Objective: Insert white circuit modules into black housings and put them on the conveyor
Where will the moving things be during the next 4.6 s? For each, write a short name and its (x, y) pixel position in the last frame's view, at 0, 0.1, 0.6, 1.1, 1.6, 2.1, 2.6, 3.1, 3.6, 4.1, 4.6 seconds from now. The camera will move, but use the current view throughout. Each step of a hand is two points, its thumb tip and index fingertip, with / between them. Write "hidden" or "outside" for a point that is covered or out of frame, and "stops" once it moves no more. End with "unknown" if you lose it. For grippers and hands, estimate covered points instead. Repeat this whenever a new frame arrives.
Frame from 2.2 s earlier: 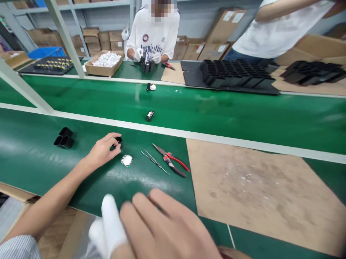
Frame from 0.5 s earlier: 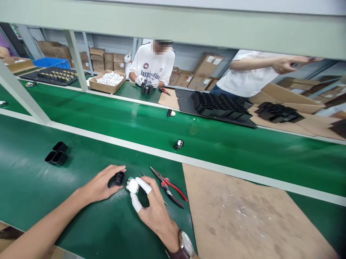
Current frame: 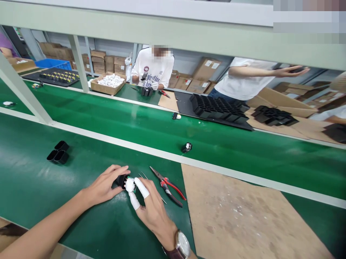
black plastic housing: (121, 181) (121, 181) (123, 181) (124, 183) (121, 186) stops
left hand: (122, 185)/(129, 166) (122, 185)/(129, 167) (122, 185)/(130, 167) (124, 186)/(132, 169) (125, 190)/(131, 172) (126, 189)/(131, 169) (126, 190)/(133, 171) stops
right hand: (136, 191)/(134, 178) (136, 191)/(135, 177) (136, 192)/(135, 177) (136, 191)/(134, 177) (135, 195)/(131, 192) (132, 192)/(130, 181) (137, 192)/(127, 185) (134, 191)/(128, 181) (135, 192)/(128, 181) (147, 184)/(144, 177) (137, 192)/(136, 183)

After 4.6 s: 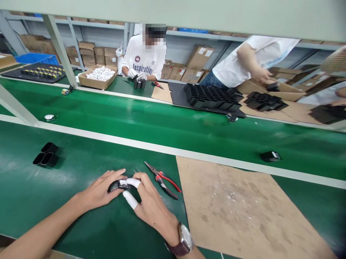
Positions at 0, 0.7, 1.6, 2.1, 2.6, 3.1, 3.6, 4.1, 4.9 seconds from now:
metal tweezers: (149, 184) (138, 183) (139, 185) (139, 184) (138, 184) (139, 184) hidden hidden (153, 183)
left hand: (120, 187)/(126, 170) (119, 185)/(123, 166) (120, 187)/(126, 169) (118, 185)/(123, 167) (118, 185)/(124, 168) (118, 185)/(124, 167) (120, 187)/(126, 169) (121, 189)/(126, 170) (115, 170)/(121, 160)
right hand: (130, 190)/(129, 181) (142, 186)/(134, 182) (140, 190)/(135, 194) (146, 188)/(141, 193) (145, 189)/(139, 192) (144, 188)/(140, 194) (141, 190)/(139, 199) (142, 191)/(138, 199) (124, 194)/(121, 184)

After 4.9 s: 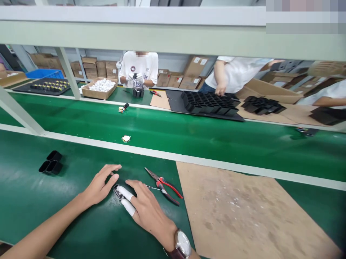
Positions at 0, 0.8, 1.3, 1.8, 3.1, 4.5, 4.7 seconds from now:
black plastic housing: (118, 192) (125, 193) (125, 192) (121, 192) (115, 189) stops
white circuit module: (118, 191) (125, 191) (126, 191) (123, 191) (119, 188) stops
metal tweezers: (154, 189) (154, 189) (154, 189) (140, 185) (131, 192) stops
white circuit module: (126, 138) (137, 140) (104, 162) stops
left hand: (116, 176)/(121, 166) (137, 144)/(137, 133) (107, 167)/(106, 156) (124, 198)/(129, 178) (124, 198)/(125, 179) (124, 200)/(126, 180) (124, 201)/(126, 180)
right hand: (125, 200)/(122, 190) (135, 202)/(125, 193) (133, 199)/(124, 190) (150, 190)/(141, 185) (141, 200)/(132, 194) (142, 201)/(135, 201) (142, 201)/(133, 198)

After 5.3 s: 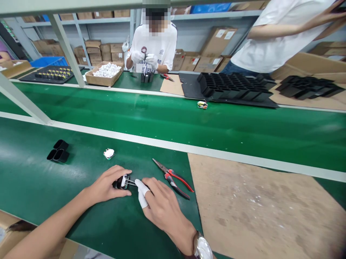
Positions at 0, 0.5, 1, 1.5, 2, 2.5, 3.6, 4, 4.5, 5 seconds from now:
black plastic housing: (120, 183) (120, 183) (115, 181) (107, 181) (104, 185) (122, 184) (113, 186) (113, 172) (114, 173) (112, 168)
white circuit module: (125, 181) (125, 181) (121, 179) (112, 179) (111, 183) (123, 183) (114, 184) (115, 179) (115, 173) (116, 168)
metal tweezers: (137, 185) (150, 175) (152, 181) stops
left hand: (130, 194)/(133, 172) (126, 187)/(131, 171) (126, 188)/(130, 181) (125, 187)/(125, 177) (125, 189)/(128, 180) (125, 188)/(130, 185) (125, 186)/(129, 180) (116, 161)/(116, 162) (115, 160)/(114, 157) (113, 162)/(102, 147)
right hand: (148, 192)/(139, 187) (159, 183)/(148, 174) (146, 182)/(138, 178) (136, 189)/(128, 179) (140, 184)/(134, 175) (156, 183)/(147, 183) (146, 180)/(142, 174) (144, 180)/(143, 181) (148, 179)/(144, 176) (147, 177)/(143, 168)

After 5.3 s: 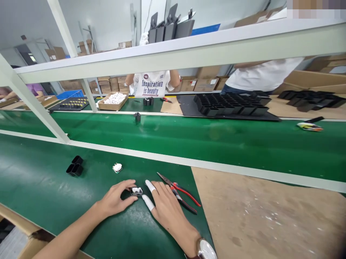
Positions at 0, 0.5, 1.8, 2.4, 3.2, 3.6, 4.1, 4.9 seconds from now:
black plastic housing: (134, 192) (129, 187) (153, 145) stops
white circuit module: (137, 191) (131, 186) (153, 143) stops
white circuit module: (59, 132) (59, 132) (59, 132) (85, 150) (140, 189) (134, 192) (130, 188) (134, 179)
black plastic housing: (77, 170) (77, 170) (77, 170) (77, 170) (77, 170) (77, 170) (84, 168) (127, 180)
left hand: (133, 195)/(133, 179) (133, 198)/(134, 185) (123, 151)/(122, 142) (96, 141)/(94, 136) (139, 192)/(146, 183) (83, 171)/(80, 168) (85, 173)/(84, 173) (129, 187)/(128, 188)
right hand: (148, 192)/(146, 181) (154, 194)/(146, 182) (157, 183)/(157, 177) (147, 200)/(141, 196) (146, 196)/(144, 185) (140, 200)/(139, 188) (143, 199)/(136, 193) (141, 195)/(138, 180)

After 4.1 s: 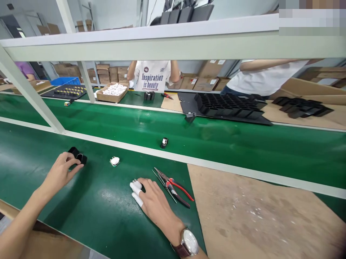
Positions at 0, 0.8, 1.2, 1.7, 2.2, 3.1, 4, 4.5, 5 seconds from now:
white circuit module: (137, 186) (140, 181) (138, 175) (138, 171) (142, 174) (139, 173) (140, 175) (138, 175) (131, 176)
black plastic housing: (81, 159) (125, 173) (124, 173) (125, 175) (127, 178) (129, 182) (131, 184) (131, 184) (126, 187)
left hand: (82, 164)/(81, 164) (127, 181)/(126, 182) (125, 182)/(123, 182) (127, 187)/(129, 168) (129, 188)/(131, 166) (129, 188)/(136, 175) (130, 189)/(138, 178) (134, 193)/(138, 178) (134, 196)/(140, 182)
right hand: (140, 193)/(133, 186) (139, 188)/(137, 174) (143, 191)/(141, 174) (146, 186)/(141, 175) (147, 188)/(142, 176) (144, 192)/(140, 178) (142, 192)/(138, 175) (141, 194)/(138, 186) (138, 194)/(135, 187)

